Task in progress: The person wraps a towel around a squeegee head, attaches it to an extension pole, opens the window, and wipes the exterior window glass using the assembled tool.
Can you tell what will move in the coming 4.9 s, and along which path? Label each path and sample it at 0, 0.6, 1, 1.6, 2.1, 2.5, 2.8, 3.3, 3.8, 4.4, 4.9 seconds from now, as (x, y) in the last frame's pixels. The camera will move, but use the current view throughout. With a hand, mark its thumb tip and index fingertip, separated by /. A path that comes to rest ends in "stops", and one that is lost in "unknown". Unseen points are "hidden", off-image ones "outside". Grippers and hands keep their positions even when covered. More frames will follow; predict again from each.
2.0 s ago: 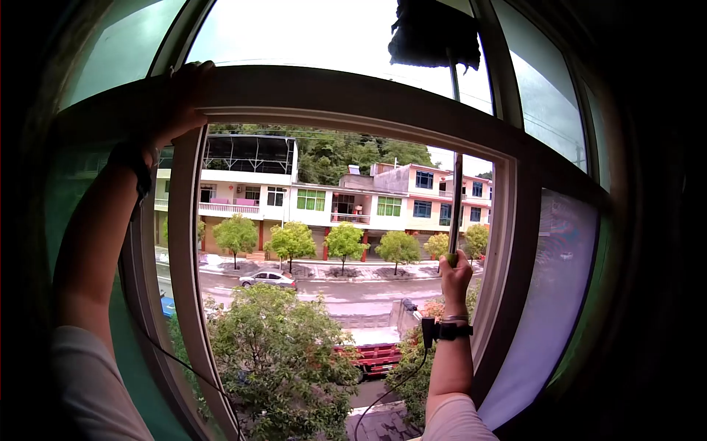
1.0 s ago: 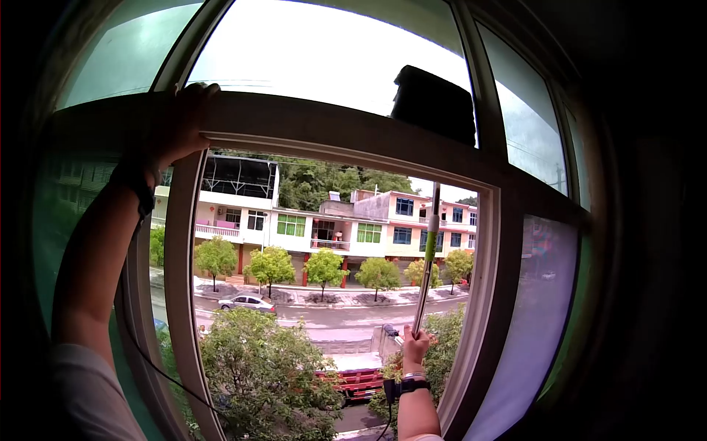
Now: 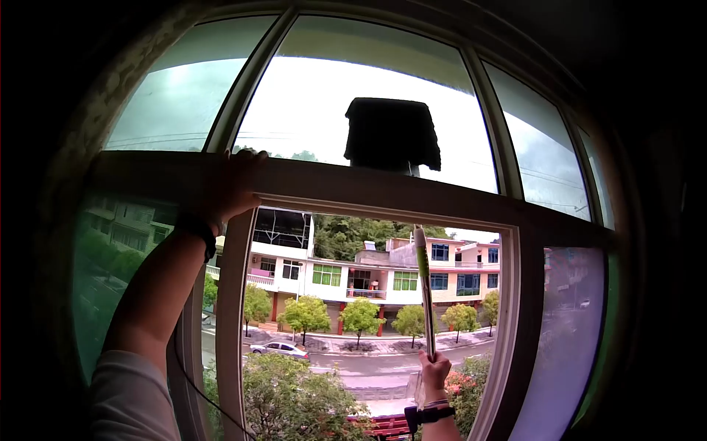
towel-wrapped squeegee on extension pole: (392, 136) (357, 136) (343, 79) (329, 143) (294, 80) (289, 144) (274, 136) (245, 131) (312, 137) (461, 165) (303, 134)
right hand: (420, 351)/(426, 362) (399, 359)/(406, 370) (373, 266)/(377, 278) (367, 381)/(377, 393) (331, 269)/(338, 280) (334, 402)/(345, 410) (283, 381)/(288, 382) (256, 338)/(263, 348) (322, 350)/(326, 360) (399, 354)/(403, 363) (334, 338)/(341, 347)

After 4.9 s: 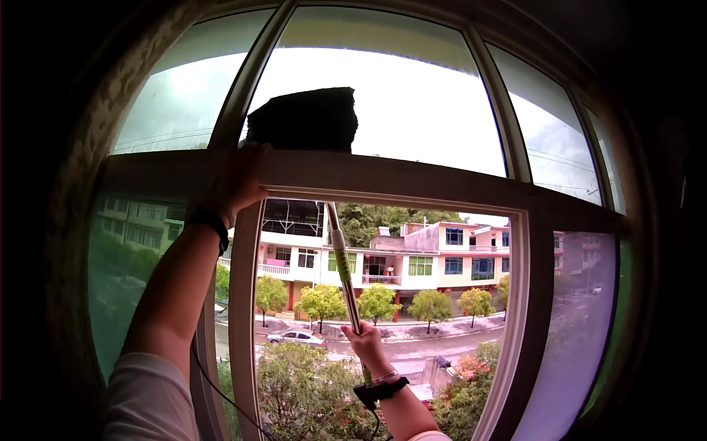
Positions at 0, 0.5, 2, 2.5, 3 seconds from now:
towel-wrapped squeegee on extension pole: (307, 123) (441, 109) (330, 74) (327, 80) (456, 83)
right hand: (345, 325)/(352, 334) (414, 274)/(418, 286) (352, 237)/(360, 246) (349, 254)/(356, 262) (410, 215)/(413, 226)

